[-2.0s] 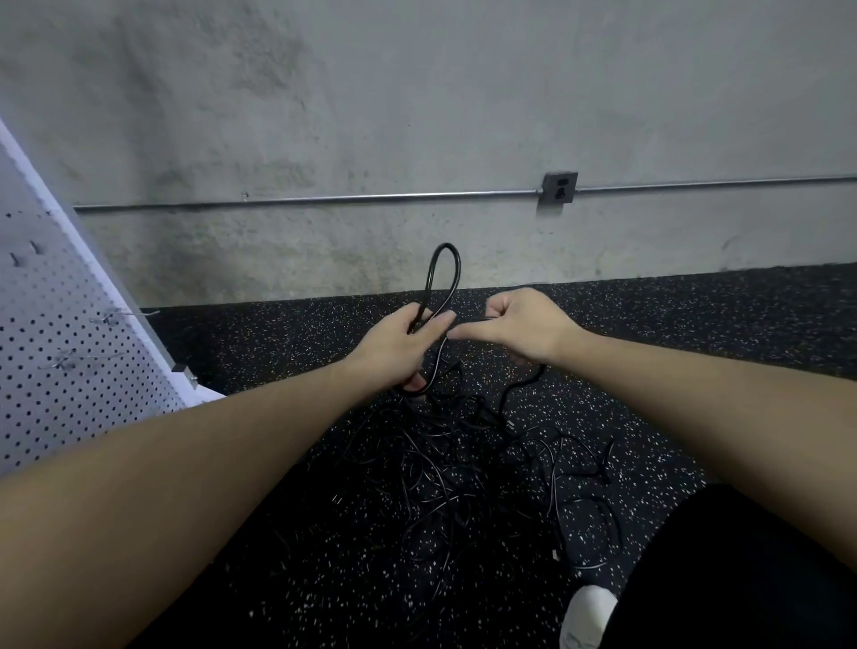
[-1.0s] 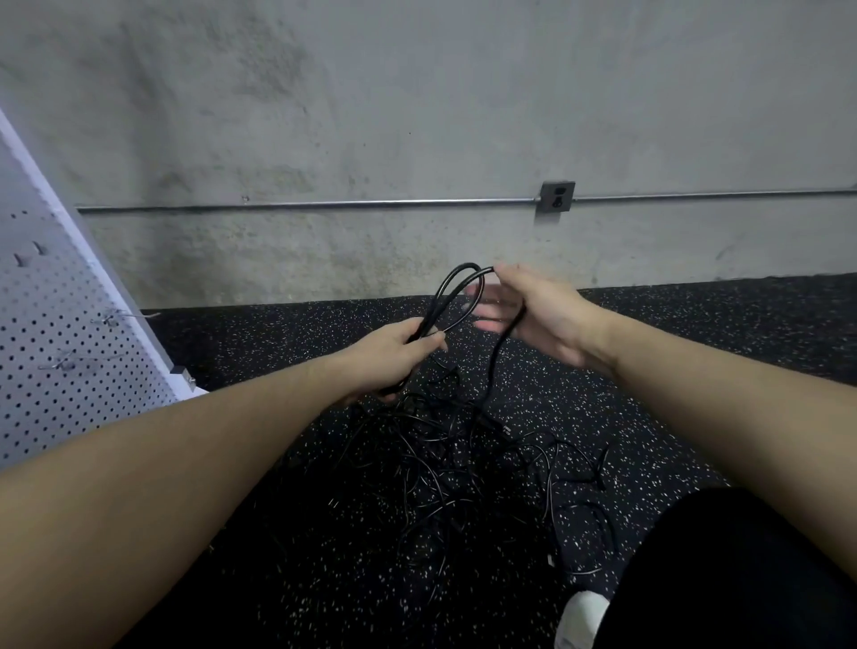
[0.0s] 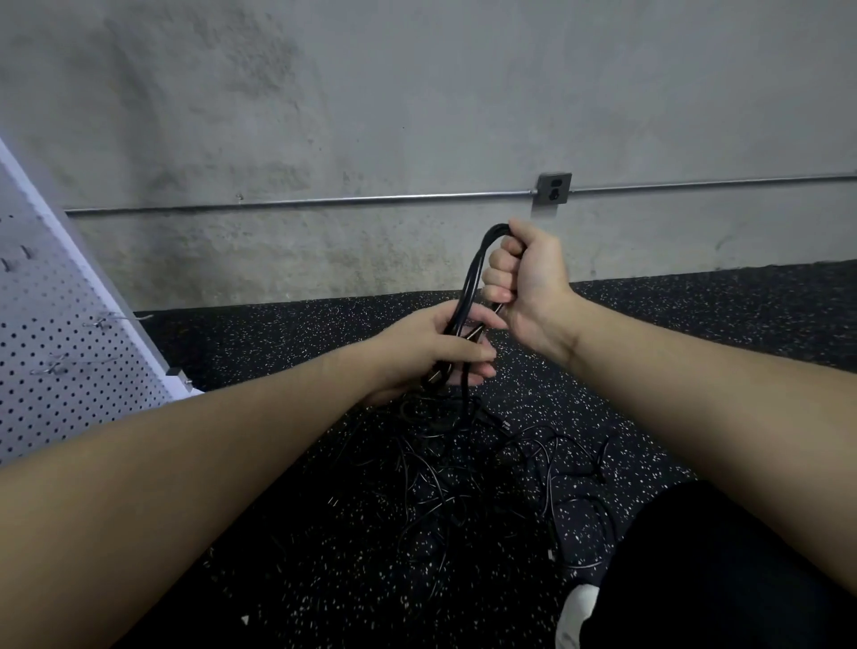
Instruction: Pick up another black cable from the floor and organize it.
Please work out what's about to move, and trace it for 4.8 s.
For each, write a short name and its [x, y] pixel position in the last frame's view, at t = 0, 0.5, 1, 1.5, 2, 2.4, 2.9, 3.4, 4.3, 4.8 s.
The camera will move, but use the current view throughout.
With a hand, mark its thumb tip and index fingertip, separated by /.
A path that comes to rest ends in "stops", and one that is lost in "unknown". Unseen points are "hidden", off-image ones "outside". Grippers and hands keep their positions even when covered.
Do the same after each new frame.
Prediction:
black cable: [467, 297] [438, 284] [379, 266] [368, 277] [405, 281] [435, 288] [446, 304] [463, 298] [401, 273] [372, 270]
left hand: [489, 358]/[498, 333] [467, 306]/[481, 299] [400, 256]/[409, 247] [392, 263]/[397, 289] [414, 289]/[421, 309] [443, 301]/[424, 337] [460, 325]/[440, 352] [496, 341]/[500, 340] [432, 285]/[440, 282] [401, 263]/[408, 258]
right hand: [507, 228]/[525, 252] [485, 279]/[440, 299] [411, 354]/[416, 368] [435, 318]/[433, 340] [444, 298]/[468, 325] [486, 239]/[478, 253] [493, 253]/[491, 278] [503, 218]/[514, 251] [432, 291]/[428, 349] [406, 326]/[396, 354]

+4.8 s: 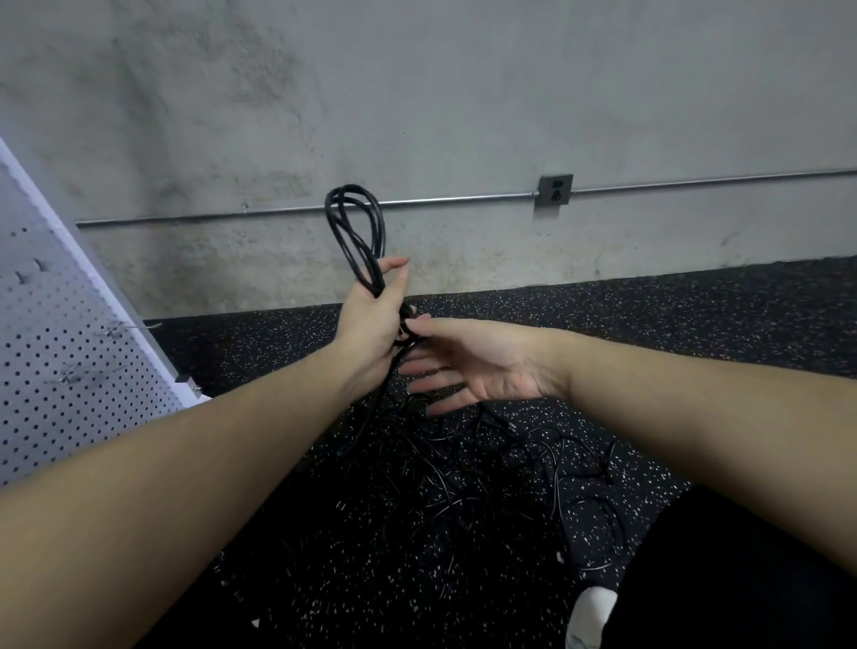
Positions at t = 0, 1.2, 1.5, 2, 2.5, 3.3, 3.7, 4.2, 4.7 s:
black cable: [375, 276] [428, 299] [419, 296] [430, 301] [435, 295] [458, 311] [395, 272] [346, 270] [397, 301]
left hand: [404, 268]/[410, 263] [463, 326]/[453, 335] [430, 298]/[427, 340] [438, 306]/[426, 355] [447, 307]/[441, 344] [484, 320]/[492, 347] [429, 275]/[440, 264] [376, 269]/[386, 257] [415, 296]/[425, 328]
right hand: [409, 331]/[401, 359] [434, 293]/[469, 308] [451, 276]/[445, 289] [491, 244]/[478, 265] [495, 251]/[482, 253] [526, 231]/[486, 256] [440, 368]/[411, 401] [414, 337]/[426, 350] [452, 318]/[448, 330]

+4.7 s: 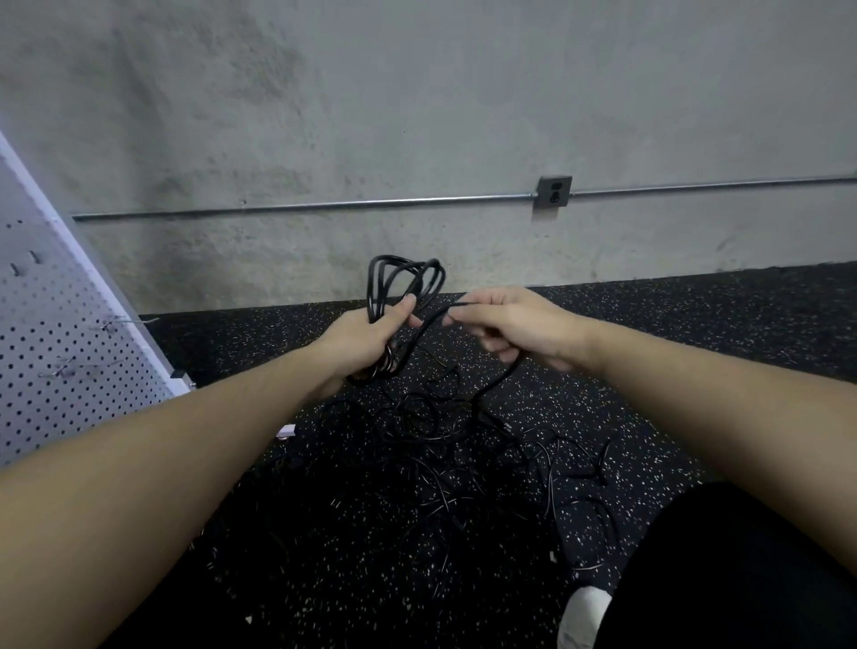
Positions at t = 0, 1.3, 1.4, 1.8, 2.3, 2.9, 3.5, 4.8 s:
black cable: [395, 300] [436, 300] [438, 307] [442, 309] [388, 269] [321, 269] [423, 307] [437, 298]
left hand: [413, 294]/[423, 326] [465, 317]/[450, 358] [452, 325]/[472, 358] [466, 350]/[478, 337] [417, 288]/[427, 269] [346, 280]/[361, 267] [454, 327]/[438, 346] [440, 306]/[452, 327]
right hand: [450, 317]/[446, 328] [484, 227]/[483, 259] [484, 226]/[482, 258] [484, 222]/[481, 264] [417, 328]/[397, 368] [431, 377]/[466, 387] [442, 291]/[480, 301] [452, 228]/[476, 255]

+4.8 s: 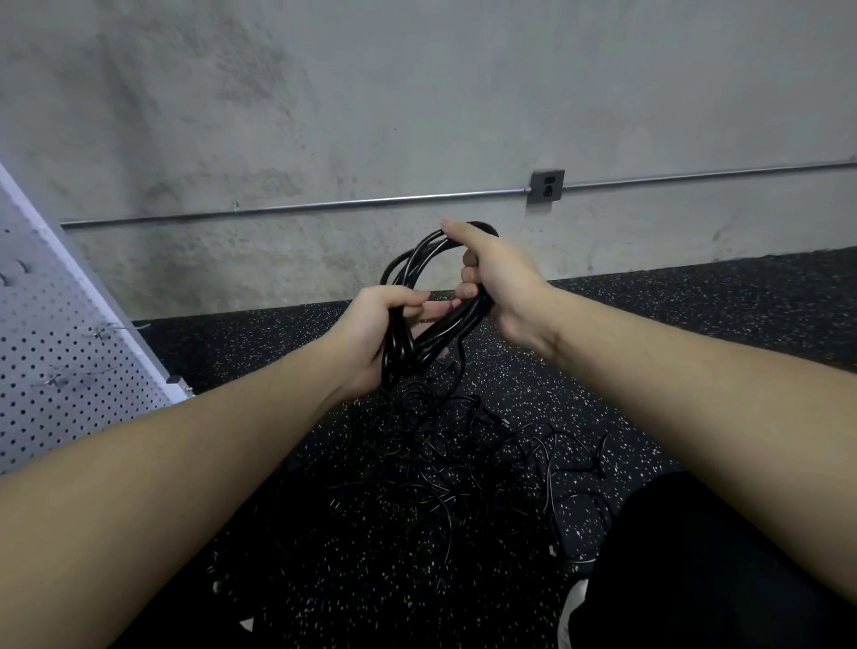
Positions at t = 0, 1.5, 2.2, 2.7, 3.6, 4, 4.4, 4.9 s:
black cable: [424, 297] [390, 260] [391, 284] [424, 293] [440, 298] [449, 291] [440, 281] [358, 251]
left hand: [429, 305]/[439, 326] [422, 278]/[430, 265] [419, 288]/[427, 294] [441, 315]/[442, 330] [458, 319]/[459, 337] [480, 316]/[498, 329] [464, 295]/[486, 276] [376, 247]/[392, 229]
right hand: [438, 226]/[462, 252] [437, 368]/[434, 382] [445, 322]/[483, 326] [452, 277]/[455, 287] [467, 243]/[461, 274] [482, 205]/[497, 247] [493, 210]/[438, 266] [438, 388]/[456, 401]

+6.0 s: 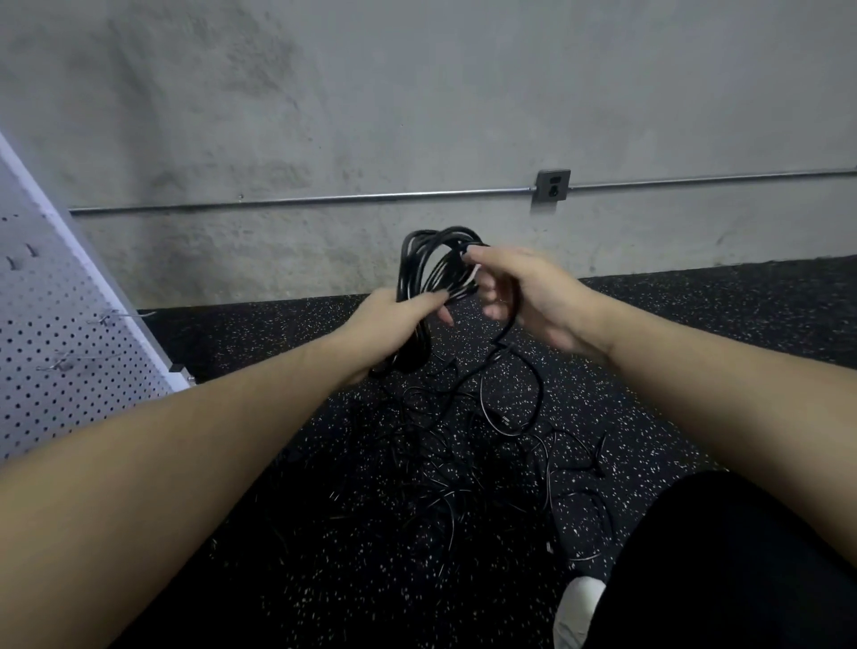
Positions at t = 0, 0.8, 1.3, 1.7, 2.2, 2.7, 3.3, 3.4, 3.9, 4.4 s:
black cable: [427, 285] [432, 275] [439, 282] [433, 283] [368, 266] [391, 257] [356, 248] [351, 249] [374, 273] [431, 318]
left hand: [446, 295]/[452, 326] [458, 290]/[450, 307] [460, 307]/[471, 312] [457, 292]/[461, 315] [400, 267]/[410, 277] [425, 256]/[434, 262] [403, 241]/[397, 253] [396, 242]/[391, 257] [410, 279]/[408, 284] [474, 341]/[452, 350]
right hand: [464, 254]/[474, 269] [495, 248]/[471, 272] [478, 232]/[439, 268] [486, 264]/[454, 283] [483, 386]/[486, 383] [450, 332]/[448, 368] [459, 391]/[467, 391] [471, 409]/[465, 397] [457, 333]/[439, 322] [487, 265]/[463, 262]

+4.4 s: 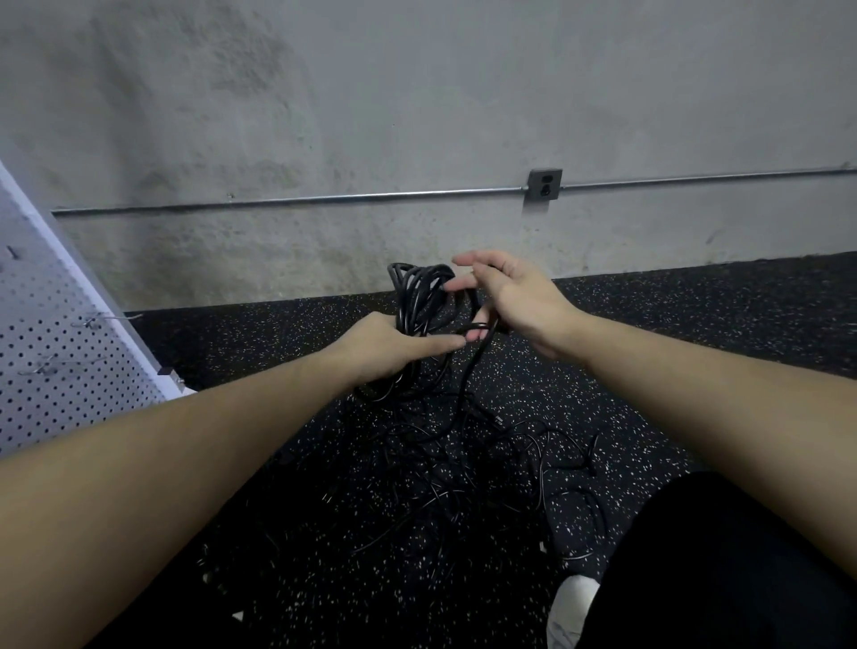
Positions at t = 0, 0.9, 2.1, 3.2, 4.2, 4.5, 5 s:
black cable: [420, 318] [386, 324] [420, 302] [426, 305] [445, 307] [444, 309] [443, 301]
left hand: [464, 342]/[442, 351] [399, 333]/[396, 347] [435, 319]/[420, 345] [415, 298]/[419, 308] [433, 335]/[447, 291] [433, 339]/[448, 303] [448, 341]/[449, 326]
right hand: [476, 266]/[453, 263] [436, 363]/[422, 356] [449, 249]/[430, 282] [447, 222]/[463, 259] [462, 223]/[477, 263] [468, 223]/[463, 286] [474, 205]/[445, 278]

